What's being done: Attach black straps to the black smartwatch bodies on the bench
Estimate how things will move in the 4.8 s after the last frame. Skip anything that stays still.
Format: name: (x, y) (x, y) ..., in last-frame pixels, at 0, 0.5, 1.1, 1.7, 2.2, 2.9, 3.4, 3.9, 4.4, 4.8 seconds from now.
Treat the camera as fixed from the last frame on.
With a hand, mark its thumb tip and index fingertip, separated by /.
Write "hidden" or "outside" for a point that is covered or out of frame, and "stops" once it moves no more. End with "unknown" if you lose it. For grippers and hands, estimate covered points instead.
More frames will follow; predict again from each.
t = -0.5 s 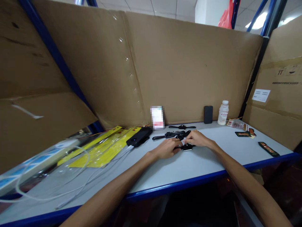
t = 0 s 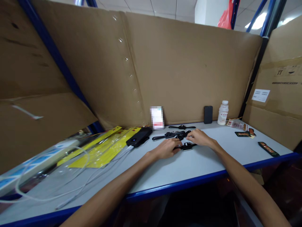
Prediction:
black smartwatch with straps: (187, 146) (187, 147) (187, 146) (187, 146) (209, 137) (210, 132) stops
black smartwatch with straps: (181, 136) (181, 136) (181, 136) (181, 136) (179, 137) (184, 146) (184, 146) (183, 147) (183, 147) (181, 150)
small shiny watch cover: hidden hidden hidden hidden hidden (184, 135) (183, 136) (184, 140) (185, 145) (182, 149)
left hand: (178, 149)/(182, 148) (178, 149)/(182, 148) (178, 149)/(182, 148) (180, 147)/(182, 145) (173, 141)/(174, 139) (175, 148)/(179, 147) (175, 149)/(180, 146) (176, 149)/(178, 149) (175, 148)/(177, 149) (173, 152)/(175, 152)
right hand: (187, 138)/(186, 141) (188, 146)/(185, 144) (189, 141)/(189, 142) (198, 147)/(194, 144) (212, 132)/(207, 129) (188, 135)/(189, 133) (186, 140)/(186, 135) unknown

